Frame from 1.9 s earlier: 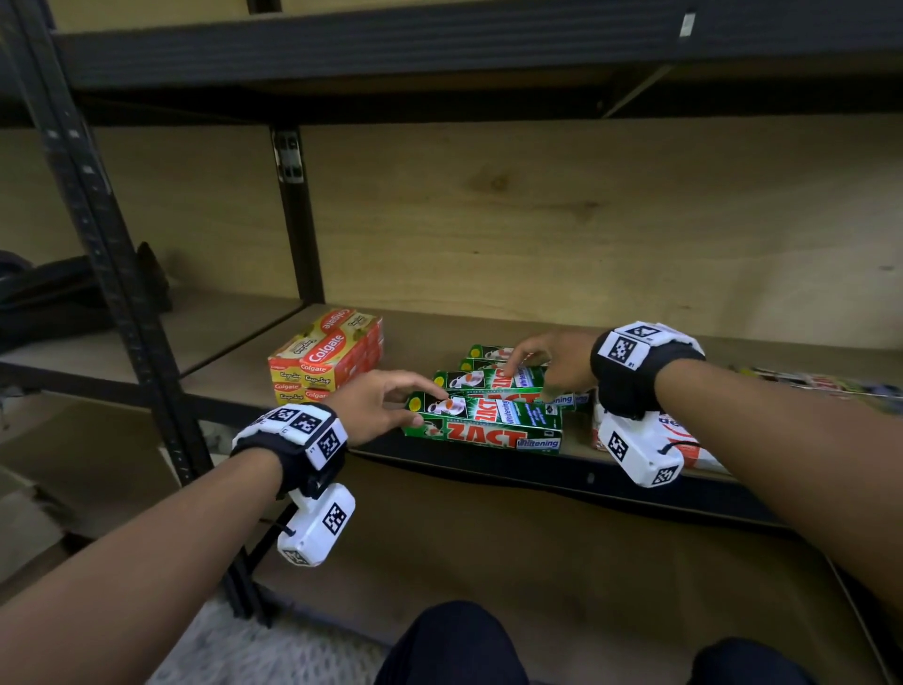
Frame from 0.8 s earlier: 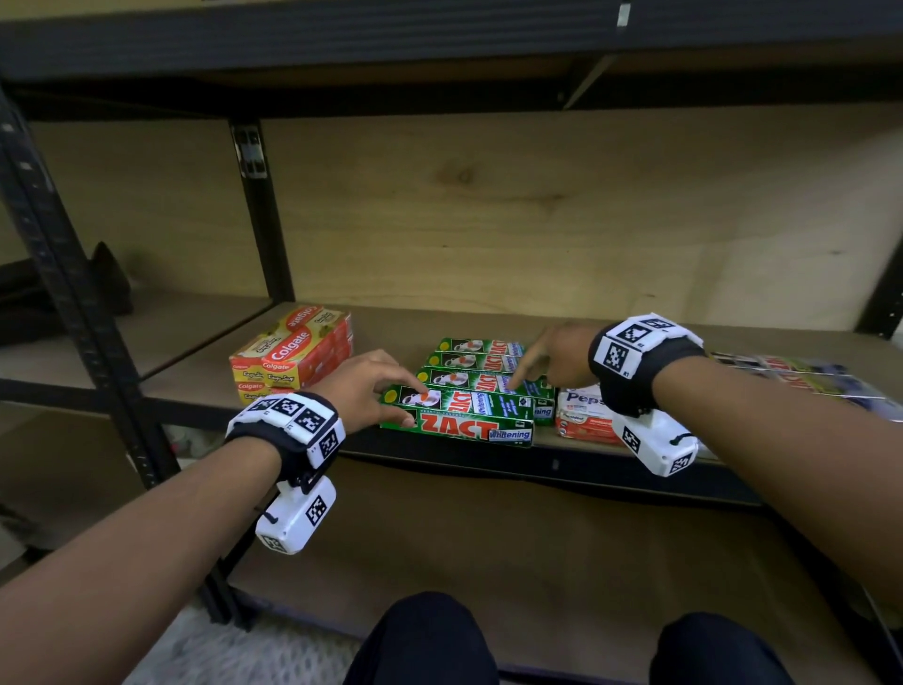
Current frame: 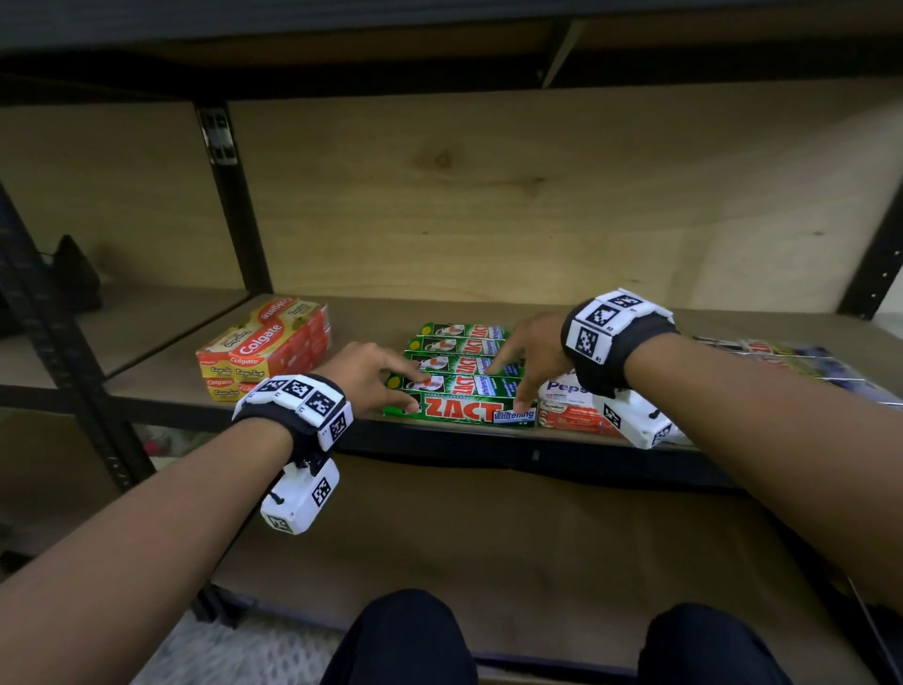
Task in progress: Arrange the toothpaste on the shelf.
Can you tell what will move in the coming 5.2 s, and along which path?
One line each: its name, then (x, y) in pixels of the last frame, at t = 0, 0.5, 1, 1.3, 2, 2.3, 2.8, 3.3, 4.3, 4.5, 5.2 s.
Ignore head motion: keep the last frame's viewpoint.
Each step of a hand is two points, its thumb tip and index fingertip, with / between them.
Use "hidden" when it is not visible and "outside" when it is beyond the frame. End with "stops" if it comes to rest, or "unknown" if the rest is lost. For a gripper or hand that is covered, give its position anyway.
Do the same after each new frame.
left hand: (420, 409)/(431, 380) (419, 407)/(430, 375) (432, 402)/(438, 365) (442, 408)/(437, 367) (441, 407)/(434, 364) (445, 409)/(434, 372) (456, 403)/(438, 378) (475, 351)/(455, 336) (250, 348)/(253, 323) (220, 377)/(229, 334) (225, 365)/(242, 328)
right hand: (512, 411)/(489, 377) (471, 346)/(465, 328) (470, 352)/(455, 335) (471, 353)/(452, 337) (478, 347)/(450, 353) (518, 342)/(487, 352) (572, 360)/(557, 339) (579, 358)/(556, 338) (436, 325)/(441, 324) (324, 337)/(325, 330) (238, 359)/(256, 342)

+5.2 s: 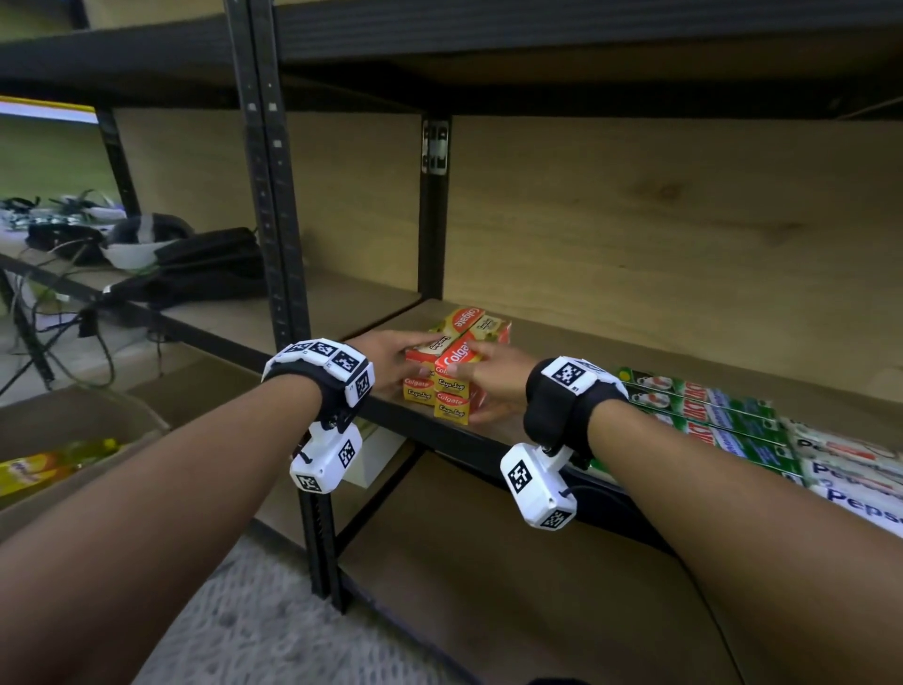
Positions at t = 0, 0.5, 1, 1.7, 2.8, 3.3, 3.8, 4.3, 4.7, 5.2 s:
red and yellow Colgate toothpaste box: (470, 350) (451, 341) (448, 336) (460, 353) (524, 366) (546, 361) (576, 361) (568, 343) (568, 347) (736, 385)
red and yellow Colgate toothpaste box: (442, 339) (427, 331) (426, 326) (427, 329) (430, 329) (438, 323) (453, 309) (498, 381) (514, 399) (523, 382)
left hand: (428, 371)/(446, 336) (409, 355)/(425, 325) (400, 349)/(399, 336) (404, 353)/(412, 329) (408, 356)/(420, 327) (439, 348)/(421, 326) (427, 313)/(434, 296) (438, 380)/(460, 359) (453, 404)/(478, 372) (454, 393)/(484, 349)
right hand: (449, 369)/(458, 354) (427, 354)/(442, 337) (428, 343)/(444, 340) (478, 360)/(460, 332) (517, 373)/(539, 353) (536, 369)/(543, 355) (596, 375)/(577, 355) (577, 383)/(568, 355) (580, 387)/(570, 366) (607, 352)/(584, 352)

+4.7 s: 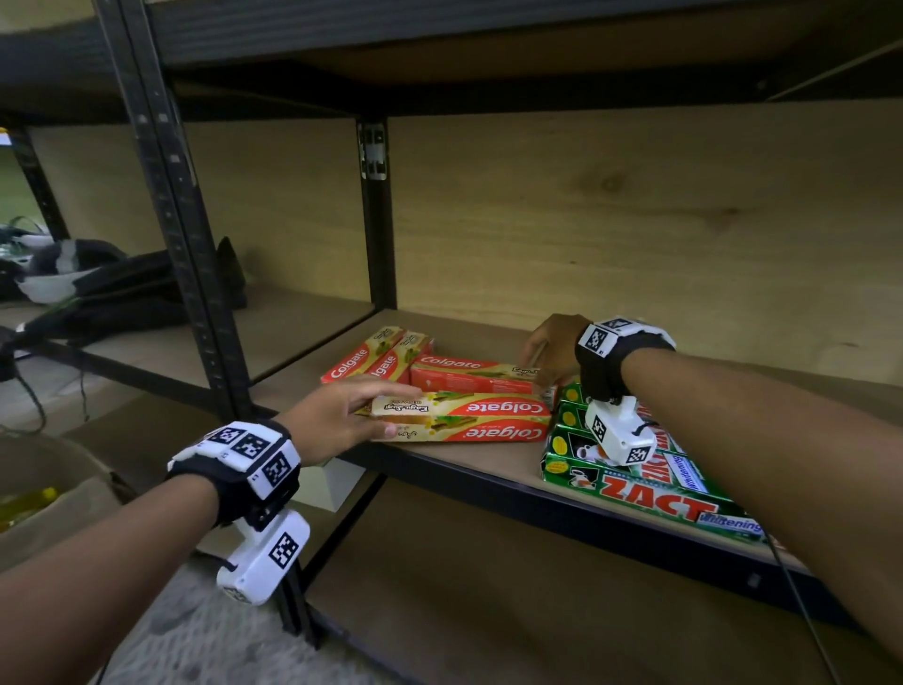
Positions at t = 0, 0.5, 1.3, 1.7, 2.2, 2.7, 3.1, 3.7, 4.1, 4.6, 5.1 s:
red and yellow Colgate toothpaste box: (477, 374) (632, 428) (632, 428) (632, 428) (632, 428) (632, 428) (632, 428) (491, 382) (496, 375) (517, 371) (522, 373)
red and yellow Colgate toothpaste box: (460, 417) (471, 400) (541, 357) (540, 360) (516, 315) (511, 390) (486, 396) (481, 404) (485, 397) (498, 392) (501, 394)
left hand: (395, 427)/(421, 391) (394, 416)/(423, 366) (474, 369)/(465, 327) (505, 355)/(499, 326) (487, 324)/(452, 304) (459, 396)/(448, 356) (434, 398)/(429, 358) (430, 396)/(440, 361) (420, 397)/(426, 367) (441, 381)/(440, 371) (455, 385)/(456, 367)
right hand: (534, 394)/(523, 373) (556, 356)/(533, 358) (572, 318)/(574, 299) (566, 318)/(579, 285) (550, 365)/(559, 348) (568, 412)/(563, 372) (530, 416)/(531, 375) (533, 393)/(523, 371) (534, 406)/(522, 376) (548, 399)/(537, 375) (549, 397)/(536, 371)

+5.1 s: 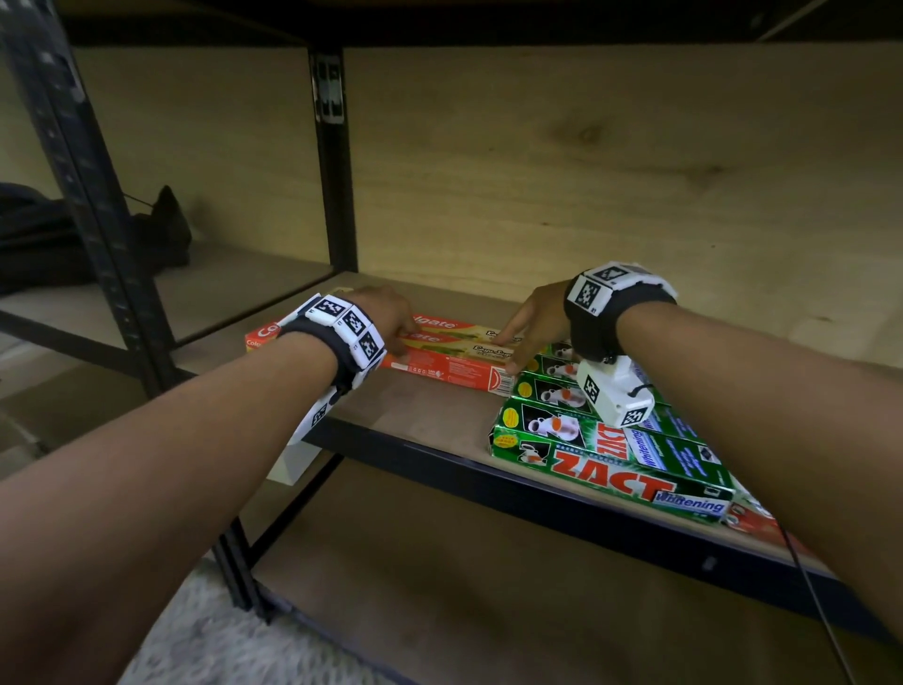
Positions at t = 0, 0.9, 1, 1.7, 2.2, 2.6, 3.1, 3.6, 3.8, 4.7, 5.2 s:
red and yellow Colgate toothpaste box: (459, 329) (422, 333) stops
red and yellow Colgate toothpaste box: (451, 360) (441, 345) stops
red and yellow Colgate toothpaste box: (360, 302) (360, 302) (360, 302) (307, 346) (286, 372) (271, 314) (358, 323) (362, 375) (373, 377) (399, 373) (399, 373)
red and yellow Colgate toothpaste box: (268, 335) (254, 314) (249, 318) (233, 324) (241, 322) (233, 338) (272, 323) (272, 324) (278, 324) (284, 310) (395, 295)
left hand: (408, 352)/(412, 333) (289, 362)/(292, 313) (277, 370)/(270, 316) (256, 363)/(269, 320) (260, 363)/(264, 322) (261, 363)/(260, 320) (280, 348)/(260, 323) (280, 348)/(260, 329) (284, 339)/(260, 323) (245, 317)/(242, 306) (293, 309)/(313, 290)
right hand: (506, 365)/(497, 338) (483, 350)/(457, 333) (437, 356)/(407, 335) (330, 372)/(304, 355) (303, 382)/(270, 366) (308, 324)/(284, 282) (336, 279)/(339, 232) (354, 362)/(353, 343) (389, 383)/(367, 348) (443, 357)/(435, 297) (464, 298)/(494, 226)

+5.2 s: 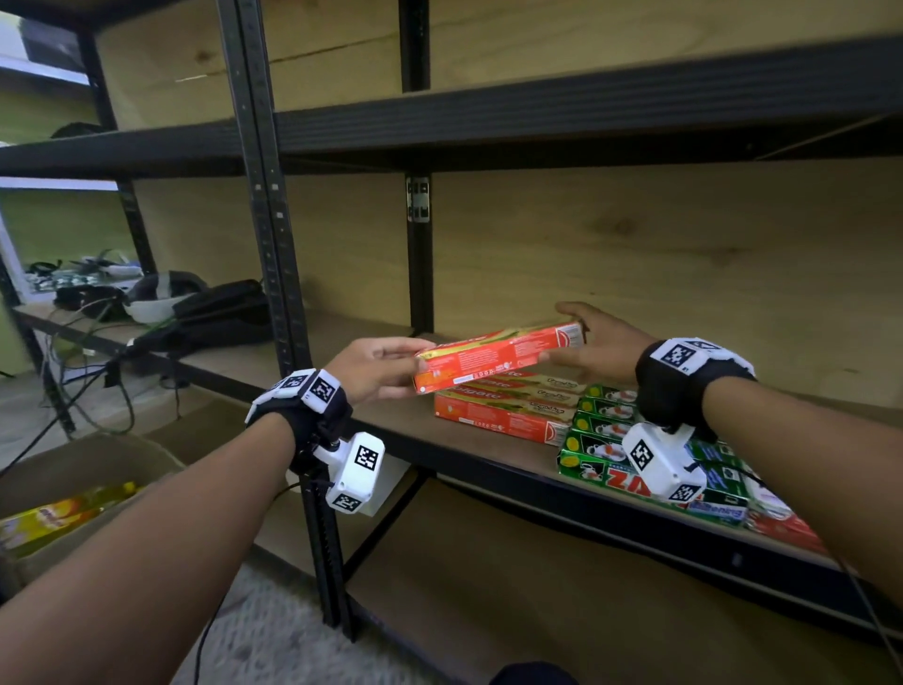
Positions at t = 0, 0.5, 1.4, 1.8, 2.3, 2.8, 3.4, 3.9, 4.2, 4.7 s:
red and yellow Colgate toothpaste box: (498, 356) (479, 421) (491, 431) (493, 435) (491, 436) (500, 437) (467, 426) stops
left hand: (425, 364)/(433, 351) (423, 423)/(431, 392) (453, 431)/(447, 370) (456, 431)/(456, 384) (457, 431)/(460, 389) (468, 435)/(478, 401) (521, 443)/(533, 418) (651, 498)/(636, 487) (775, 579)/(739, 570) (708, 530)/(723, 471)
right hand: (538, 356)/(555, 306) (530, 436)/(537, 413) (507, 395)/(510, 377) (507, 399)/(508, 381) (517, 396)/(507, 383) (587, 450)/(581, 420) (603, 469)/(588, 418) (747, 530)/(726, 510) outside/(875, 606) outside/(880, 524)

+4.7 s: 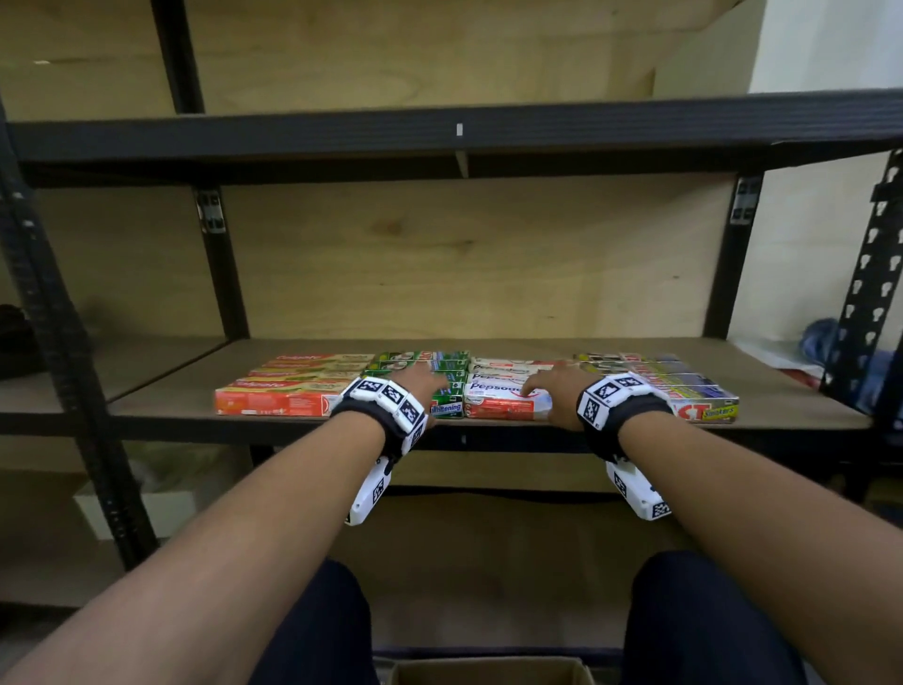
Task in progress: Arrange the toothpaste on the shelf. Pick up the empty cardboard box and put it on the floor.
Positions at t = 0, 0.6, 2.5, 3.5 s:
left hand: (433, 418)/(445, 382) (489, 403)/(490, 373) (472, 535)/(461, 544) (460, 419)/(456, 453)
right hand: (540, 412)/(521, 389) (553, 409)/(528, 394) (510, 539)/(508, 540) (521, 450)/(520, 472)

